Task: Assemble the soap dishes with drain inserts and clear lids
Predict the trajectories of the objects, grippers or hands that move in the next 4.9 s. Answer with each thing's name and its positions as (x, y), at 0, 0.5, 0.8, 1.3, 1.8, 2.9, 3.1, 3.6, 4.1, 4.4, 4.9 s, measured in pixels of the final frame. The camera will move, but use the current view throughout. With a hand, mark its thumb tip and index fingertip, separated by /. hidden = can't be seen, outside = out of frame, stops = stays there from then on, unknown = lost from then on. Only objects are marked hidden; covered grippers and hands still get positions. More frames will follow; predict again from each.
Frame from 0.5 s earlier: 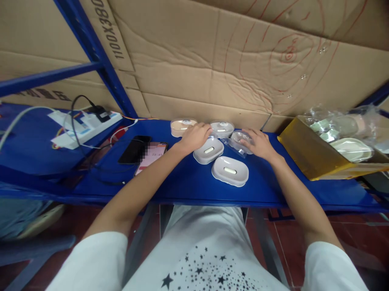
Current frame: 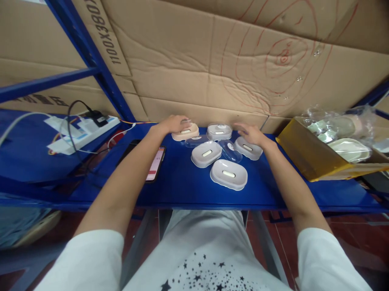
gray drain insert: (229, 174) (229, 174) (229, 174) (229, 174) (229, 174) (229, 174) (229, 174) (231, 183) (234, 181) (223, 164) (209, 157)
gray drain insert: (207, 154) (207, 154) (207, 154) (207, 154) (207, 154) (207, 155) (208, 145) (209, 153) (209, 158) (201, 148) (195, 151)
gray drain insert: (248, 148) (248, 148) (248, 148) (248, 148) (248, 148) (249, 150) (249, 147) (257, 139) (262, 138) stops
gray drain insert: (219, 132) (221, 135) (222, 138) (221, 138) (234, 134) (229, 133) stops
peach drain insert: (185, 132) (186, 133) (189, 132) (191, 133) (202, 130) (197, 132) stops
clear lid with sticker: (230, 150) (230, 150) (230, 150) (230, 150) (230, 150) (230, 150) (230, 150) (230, 150) (230, 150) (253, 171) (277, 164)
clear lid with sticker: (219, 129) (226, 132) (237, 134) hidden hidden (242, 135) stops
clear lid with sticker: (249, 133) (261, 142) (261, 142) (261, 142) (261, 142) (261, 142) (261, 142) (261, 142) hidden hidden hidden
cream soap dish base: (229, 179) (229, 179) (229, 179) (229, 179) (229, 179) (229, 179) (229, 179) (229, 179) (229, 179) (229, 179) (244, 180)
cream soap dish base: (219, 136) (221, 139) (222, 142) (221, 142) (223, 149) stops
cream soap dish base: (185, 136) (186, 138) (189, 137) (191, 138) (198, 137) stops
left hand: (191, 127)/(189, 121) (190, 129)/(190, 123) (190, 136)/(192, 131) (192, 137)/(191, 133) (199, 129)/(202, 126) (203, 160)/(207, 153) (206, 156)/(210, 148) (207, 171)/(227, 168) (234, 193)/(235, 186) (223, 175)/(224, 170) (209, 168)/(212, 162)
right hand: (243, 132)/(239, 126) (225, 138)/(225, 130) (232, 133)/(229, 132) (223, 141)/(221, 140) (243, 125)/(240, 129) (245, 156)/(246, 151) (245, 152)/(246, 150) (254, 141)/(253, 138) (247, 149)/(238, 144) (243, 192)/(242, 170) (245, 194)/(240, 180)

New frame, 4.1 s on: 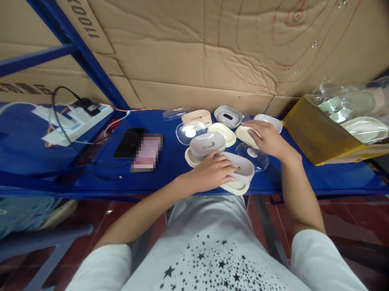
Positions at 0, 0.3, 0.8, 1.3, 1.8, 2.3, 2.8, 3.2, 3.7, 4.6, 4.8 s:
gray drain insert: (235, 167) (222, 149) (205, 143) (227, 168) (239, 157) (226, 162) (210, 170) (203, 166) (212, 159) stops
gray drain insert: (208, 145) (198, 133) (189, 136) (189, 136) (189, 136) (189, 136) (189, 136) (189, 136) (203, 133) (211, 132) (211, 132)
clear lid with sticker: (252, 157) (254, 156) (281, 147) stops
clear lid with sticker: (191, 133) (191, 133) (191, 133) (191, 133) (191, 133) (191, 133) (191, 133) (169, 131) (179, 128) (210, 149) (210, 153)
cream soap dish base: (232, 182) (232, 182) (244, 167) (265, 160) (274, 164) stops
cream soap dish base: (199, 157) (199, 157) (199, 157) (199, 157) (198, 162) (211, 170) (209, 174) (203, 170) (213, 164) stops
left hand: (235, 179)/(236, 172) (224, 161)/(224, 156) (209, 155)/(211, 149) (228, 181)/(233, 172) (195, 176)/(196, 174) (207, 182)/(207, 154) (203, 183)/(204, 170) (177, 150)/(184, 141) (180, 130)/(183, 126) (206, 134)/(211, 136) (205, 135)/(211, 136)
right hand: (249, 133)/(240, 128) (244, 177)/(243, 156) (246, 180)/(241, 165) (253, 180)/(247, 162) (249, 171)/(243, 162) (236, 178)/(228, 168) (224, 186)/(215, 174) (233, 178)/(225, 166) (228, 174)/(212, 165) (227, 165)/(224, 146) (225, 163)/(223, 145)

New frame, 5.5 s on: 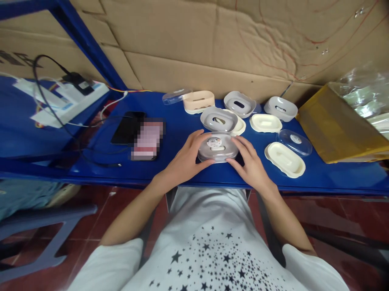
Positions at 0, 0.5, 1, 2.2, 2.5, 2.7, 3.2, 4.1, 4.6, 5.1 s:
gray drain insert: (217, 149) (217, 150) (199, 138) (188, 138) stops
gray drain insert: (219, 120) (219, 120) (219, 120) (266, 138) (256, 144) (244, 153) (227, 159) (221, 158) stops
gray drain insert: (239, 104) (239, 104) (239, 104) (239, 104) (239, 104) (239, 104) (239, 104) (239, 103) (246, 133) (235, 118)
clear lid with sticker: (216, 145) (217, 147) (198, 135) (187, 135) stops
cream soap dish base: (285, 160) (285, 160) (282, 156) (252, 155) (237, 159) (232, 162) (228, 164) (222, 163) stops
cream soap dish base: (217, 154) (218, 155) (199, 142) (189, 143) stops
left hand: (214, 160)/(212, 135) (211, 162)/(213, 142) (193, 151)/(192, 132) (239, 180)/(247, 165) (224, 175)/(229, 172) (219, 172)/(229, 162) (219, 174)/(222, 165) (218, 172)/(215, 168) (217, 172)/(218, 148) (217, 173)/(220, 160)
right hand: (228, 160)/(230, 136) (228, 163)/(231, 139) (273, 161)/(273, 149) (285, 127)/(280, 127) (268, 145)/(266, 130) (253, 161)/(255, 136) (239, 173)/(232, 152) (242, 115)/(240, 113) (268, 116)/(257, 121) (272, 130)/(274, 119)

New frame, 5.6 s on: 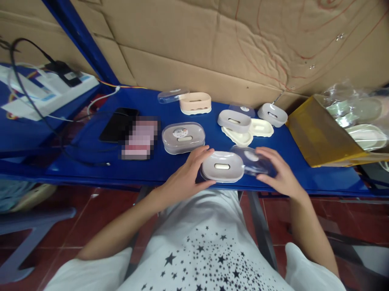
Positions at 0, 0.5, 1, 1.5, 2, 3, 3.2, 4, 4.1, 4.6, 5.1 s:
gray drain insert: (222, 167) (221, 167) (220, 164) (218, 166) (219, 167) (227, 149) (227, 149) (226, 148) (227, 148) (222, 142) (220, 137)
peach drain insert: (195, 102) (195, 102) (195, 102) (195, 102) (195, 102) (194, 102) (194, 103) (212, 106) (212, 106) (217, 107) (224, 109)
clear lid with sticker: (252, 160) (221, 165) (220, 162) (219, 164) (219, 164) (228, 145) (228, 145) (226, 145) (227, 144) (223, 138) (221, 133)
clear lid with sticker: (173, 96) (173, 96) (173, 96) (173, 96) (173, 96) (169, 96) (170, 95) (200, 103) stops
cream soap dish base: (222, 171) (221, 172) (220, 169) (219, 171) (219, 171) (227, 153) (227, 153) (226, 153) (227, 153) (222, 147) (220, 142)
cream soap dish base: (196, 109) (196, 109) (196, 109) (196, 109) (196, 109) (196, 109) (196, 109) (206, 114) (206, 114) (208, 114) (216, 115)
left hand: (214, 181)/(214, 150) (214, 183)/(217, 152) (214, 181)/(220, 157) (213, 183)/(214, 150) (214, 183)/(218, 153) (211, 177)/(221, 162) (211, 178)/(220, 163) (214, 176)/(228, 164) (220, 175)/(235, 164) (222, 167)/(232, 154) (222, 164)/(231, 147)
right hand: (256, 175)/(256, 151) (229, 183)/(224, 160) (229, 181)/(221, 159) (229, 182)/(218, 165) (228, 184)/(216, 166) (182, 109)/(174, 88) (184, 115)/(176, 91) (212, 115)/(208, 96) (213, 116)/(209, 96) (220, 123)/(217, 110) (226, 122)/(223, 112)

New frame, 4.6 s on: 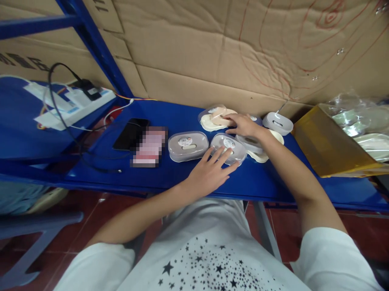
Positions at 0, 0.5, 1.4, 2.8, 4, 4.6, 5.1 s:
gray drain insert: (228, 150) (226, 146) (215, 132) stops
peach drain insert: (223, 116) (230, 119) (243, 121) (266, 130) (259, 136) (219, 169) (220, 169)
clear lid with sticker: (229, 147) (226, 143) (215, 129) stops
clear lid with sticker: (211, 114) (211, 114) (211, 114) (211, 114) (211, 114) (211, 114) (203, 115)
cream soap dish base: (228, 155) (226, 151) (215, 136) stops
cream soap dish base: (214, 123) (221, 124) (240, 128) (228, 162) (219, 170) (220, 174) (221, 174)
left hand: (227, 176)/(238, 163) (228, 172)/(237, 156) (227, 184)/(230, 172) (224, 186)/(225, 160) (211, 183)/(218, 159) (211, 185)/(217, 170) (211, 184)/(217, 171)
right hand: (226, 131)/(223, 119) (231, 131)/(228, 121) (240, 128)/(243, 122) (239, 170)/(235, 166) (270, 134)/(272, 133) (232, 187)/(221, 178) (216, 116)/(206, 110)

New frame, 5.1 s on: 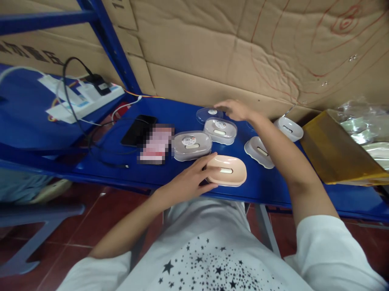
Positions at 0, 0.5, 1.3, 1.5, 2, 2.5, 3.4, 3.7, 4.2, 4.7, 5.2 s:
gray drain insert: (191, 146) (191, 146) (191, 146) (191, 146) (190, 146) (192, 129) stops
gray drain insert: (260, 152) (260, 152) (260, 152) (260, 152) (260, 152) (264, 152) (249, 167) (265, 159) (260, 158) (247, 168) (222, 179)
peach drain insert: (226, 170) (225, 170) (225, 171) (225, 171) (225, 164) (228, 153) (223, 140) stops
clear lid with sticker: (191, 143) (191, 143) (191, 143) (191, 143) (189, 143) (192, 126) stops
clear lid with sticker: (210, 115) (227, 118) (227, 169) (226, 169) (226, 162) (229, 151) (223, 138) stops
cream soap dish base: (191, 151) (191, 151) (191, 151) (191, 151) (190, 151) (192, 133) stops
cream soap dish base: (260, 156) (260, 156) (260, 156) (260, 156) (260, 156) (263, 156) (241, 178) (232, 180) (211, 167) (222, 177) (222, 184)
cream soap dish base: (226, 175) (226, 175) (226, 176) (225, 176) (224, 169) (228, 158) (222, 145) stops
left hand: (216, 184)/(222, 172) (215, 184)/(222, 165) (217, 186)/(220, 155) (217, 185)/(220, 155) (205, 176)/(205, 155) (221, 164)/(227, 149) (231, 198)/(229, 186) (223, 190)/(221, 189) (210, 179)/(208, 160) (211, 190)/(216, 160) (213, 195)/(219, 172)
right hand: (223, 116)/(212, 110) (231, 125)/(229, 111) (234, 188)/(229, 163) (233, 188)/(230, 162) (228, 180)/(234, 152) (268, 166)/(266, 157) (265, 180)/(260, 175) (276, 171)/(271, 165) (280, 150)/(275, 146) (250, 183)/(244, 173) (242, 176)/(230, 166)

